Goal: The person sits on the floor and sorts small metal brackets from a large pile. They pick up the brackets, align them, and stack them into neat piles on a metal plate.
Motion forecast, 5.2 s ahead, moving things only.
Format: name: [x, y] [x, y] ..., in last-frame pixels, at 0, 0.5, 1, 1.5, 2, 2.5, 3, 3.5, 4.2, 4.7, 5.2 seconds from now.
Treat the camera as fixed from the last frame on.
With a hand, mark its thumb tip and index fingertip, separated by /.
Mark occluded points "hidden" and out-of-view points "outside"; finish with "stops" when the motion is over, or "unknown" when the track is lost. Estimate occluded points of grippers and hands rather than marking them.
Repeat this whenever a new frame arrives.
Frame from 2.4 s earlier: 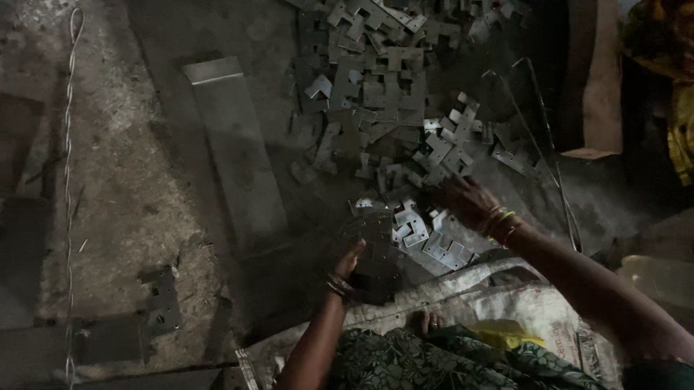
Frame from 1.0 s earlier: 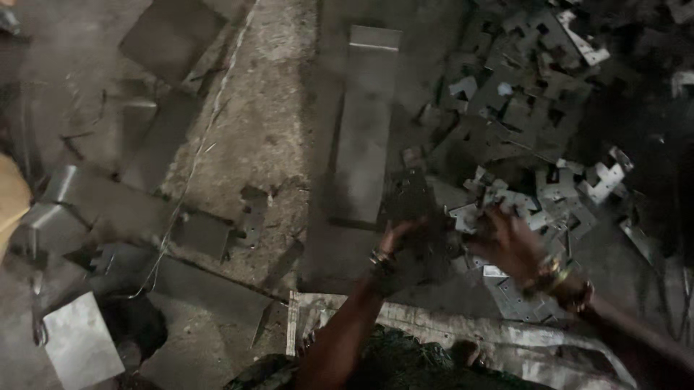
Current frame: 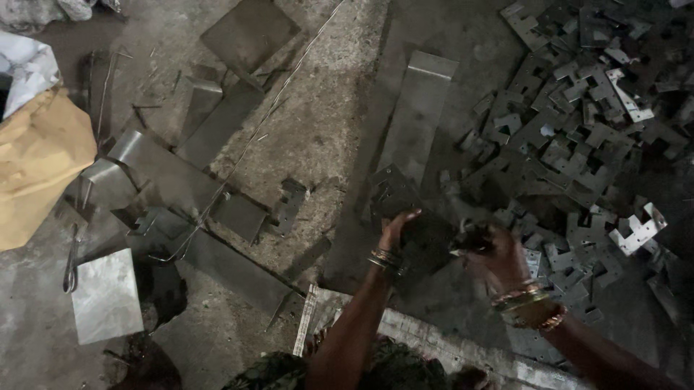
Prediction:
stack of E-shaped metal brackets: [403, 217] [397, 217] [390, 207] [399, 193] [391, 205] [398, 205] [391, 205] [392, 209] [420, 95] [424, 76] [424, 76]
left hand: [397, 211]/[425, 200] [405, 204]/[415, 199] [394, 202]/[395, 191] [392, 208]/[396, 181] [385, 199]/[379, 175] [353, 166]/[368, 156] [349, 168]/[367, 162] [356, 169]/[354, 168] [403, 208]/[367, 182] [402, 211]/[373, 180] [478, 271]/[485, 257]
right hand: [458, 248]/[464, 227] [452, 238]/[453, 231] [432, 169]/[432, 153] [408, 193]/[430, 147] [398, 212]/[399, 181] [398, 208]/[403, 179] [398, 220]/[419, 176] [398, 222]/[392, 194] [415, 127]/[424, 104] [483, 124]/[508, 79] [553, 346]/[574, 331]

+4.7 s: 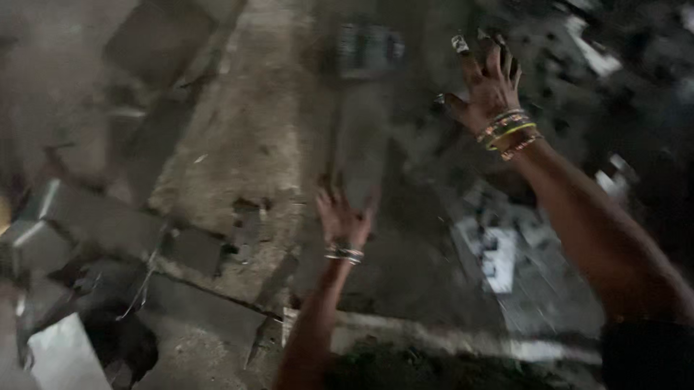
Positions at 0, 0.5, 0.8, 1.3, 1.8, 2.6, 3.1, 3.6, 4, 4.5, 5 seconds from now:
stack of E-shaped metal brackets: hidden [452, 229] [434, 242] [437, 247] [436, 249] [456, 245] [440, 242] [443, 240] [439, 243] [427, 239] [419, 241]
left hand: [373, 202]/[337, 174] [460, 250]/[465, 234] [432, 260]/[444, 244] [445, 262]/[444, 234] [451, 247]/[439, 221] [445, 217]/[452, 213] [447, 243]/[449, 237] [448, 238]/[448, 233] [436, 235]/[441, 229] [419, 227]/[420, 223] [396, 221]/[410, 223]
right hand: [442, 97]/[460, 41] [542, 313]/[560, 294] [493, 310]/[507, 289] [518, 298]/[518, 276] [590, 223]/[611, 214] [537, 261]/[556, 238] [607, 186]/[607, 179] [546, 219]/[541, 182] [535, 225]/[541, 213] [498, 236]/[514, 210] [498, 243]/[511, 224]

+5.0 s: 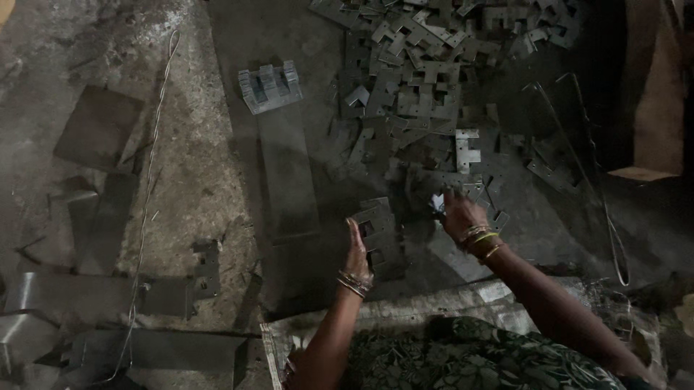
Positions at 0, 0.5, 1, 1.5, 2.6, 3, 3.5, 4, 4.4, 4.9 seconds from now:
stack of E-shaped metal brackets: [378, 234] [379, 241] [383, 244] [382, 245] [382, 237] [384, 237] [382, 239] [384, 240] [381, 244] [387, 250]
left hand: [349, 221]/[368, 222] [354, 225]/[356, 226] [370, 226]/[376, 230] [359, 247]/[366, 217] [371, 225]/[385, 230] [382, 230]/[391, 231] [372, 227]/[382, 227] [351, 230]/[372, 219] [356, 266]/[361, 226] [376, 267]/[379, 229]
right hand: [434, 209]/[440, 189] [421, 216]/[428, 190] [426, 200]/[433, 204] [422, 220]/[403, 195] [432, 192]/[450, 186] [430, 201]/[457, 167] [426, 205]/[451, 176] [430, 203]/[446, 169] [436, 189]/[445, 166] [443, 186]/[442, 180]

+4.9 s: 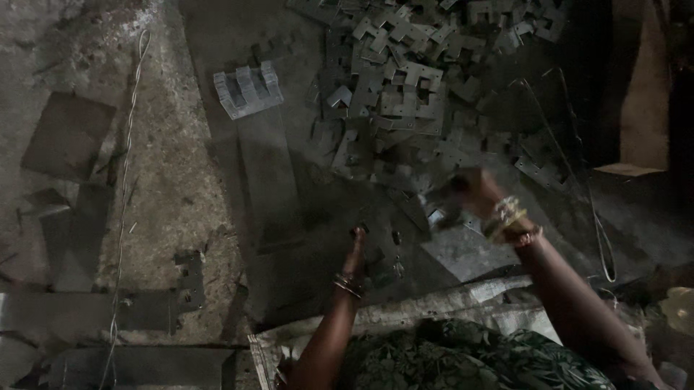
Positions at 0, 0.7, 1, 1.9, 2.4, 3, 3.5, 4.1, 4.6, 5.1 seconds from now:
stack of E-shaped metal brackets: [377, 249] [354, 250] [352, 257] [351, 254] [360, 256] [356, 253] [361, 252] [375, 251] [377, 248] [371, 255]
left hand: [367, 267]/[369, 229] [325, 233]/[331, 231] [324, 235]/[338, 230] [333, 240]/[342, 235] [330, 241]/[348, 238] [312, 245]/[320, 239] [321, 236]/[325, 227] [355, 235]/[362, 237] [362, 231]/[368, 232] [358, 240]/[368, 239]
right hand: [430, 187]/[429, 181] [402, 210]/[403, 180] [410, 218]/[408, 192] [402, 211]/[391, 182] [394, 223]/[384, 205] [408, 233]/[406, 217] [383, 264]/[378, 255] [457, 205]/[459, 185] [441, 194]/[422, 168] [445, 205]/[452, 188]

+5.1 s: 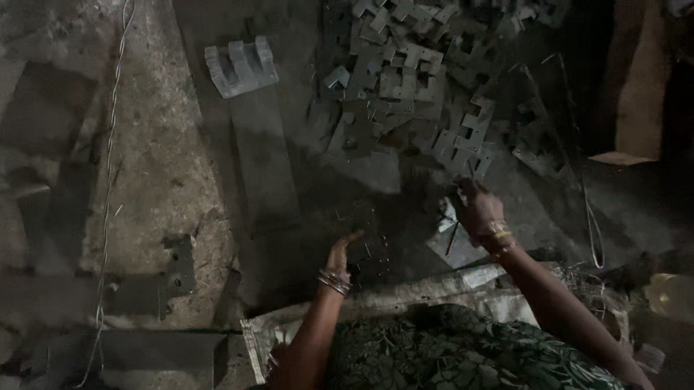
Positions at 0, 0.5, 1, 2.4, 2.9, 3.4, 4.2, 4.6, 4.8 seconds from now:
stack of E-shaped metal brackets: [364, 241] [362, 244] [359, 244] [367, 236] [415, 221] [379, 224] [387, 215] [380, 208] [326, 178]
left hand: [352, 225]/[362, 225] [348, 221]/[357, 218] [336, 219]/[341, 217] [361, 223]/[365, 220] [395, 227]/[397, 210] [362, 202]/[354, 195] [349, 194]/[354, 178] [297, 193]/[292, 199] [296, 204]/[289, 209]
right hand: [441, 191]/[449, 174] [405, 202]/[408, 193] [422, 197]/[428, 159] [441, 223]/[454, 199] [404, 233]/[418, 204] [395, 220]/[397, 192] [393, 236]/[395, 200] [383, 221]/[386, 192] [340, 190]/[327, 151]

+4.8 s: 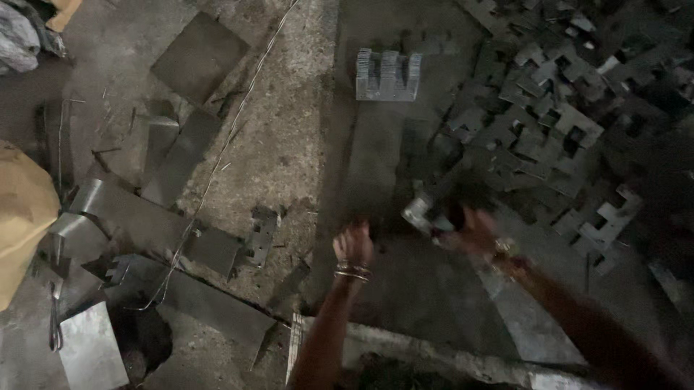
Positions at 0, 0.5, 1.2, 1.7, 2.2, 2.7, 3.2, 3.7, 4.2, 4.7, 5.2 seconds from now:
stack of E-shaped metal brackets: [432, 214] [381, 101] stops
E-shaped metal bracket: hidden hidden hidden hidden [418, 155] [446, 172] [465, 180] stops
small bunch of metal brackets: hidden hidden hidden hidden hidden hidden hidden [449, 238] [443, 272] [429, 274] [428, 262]
left hand: [376, 218]/[365, 220] [386, 225]/[365, 215] [383, 228]/[363, 220] [414, 215]/[397, 205] [438, 167]/[389, 143] [454, 173]/[444, 169] [431, 235]/[438, 223] [466, 245]/[437, 224] [463, 271]/[443, 252] [446, 266]/[433, 254] [435, 262]/[437, 249]
right hand: [434, 227]/[437, 185] [374, 130]/[373, 79] [415, 164]/[426, 125] [469, 220]/[457, 191] [465, 226]/[477, 191] [514, 267]/[524, 236] [532, 236]/[552, 215] [569, 253]/[571, 248] [504, 308]/[506, 283] [503, 297]/[510, 283] [486, 297]/[495, 263]

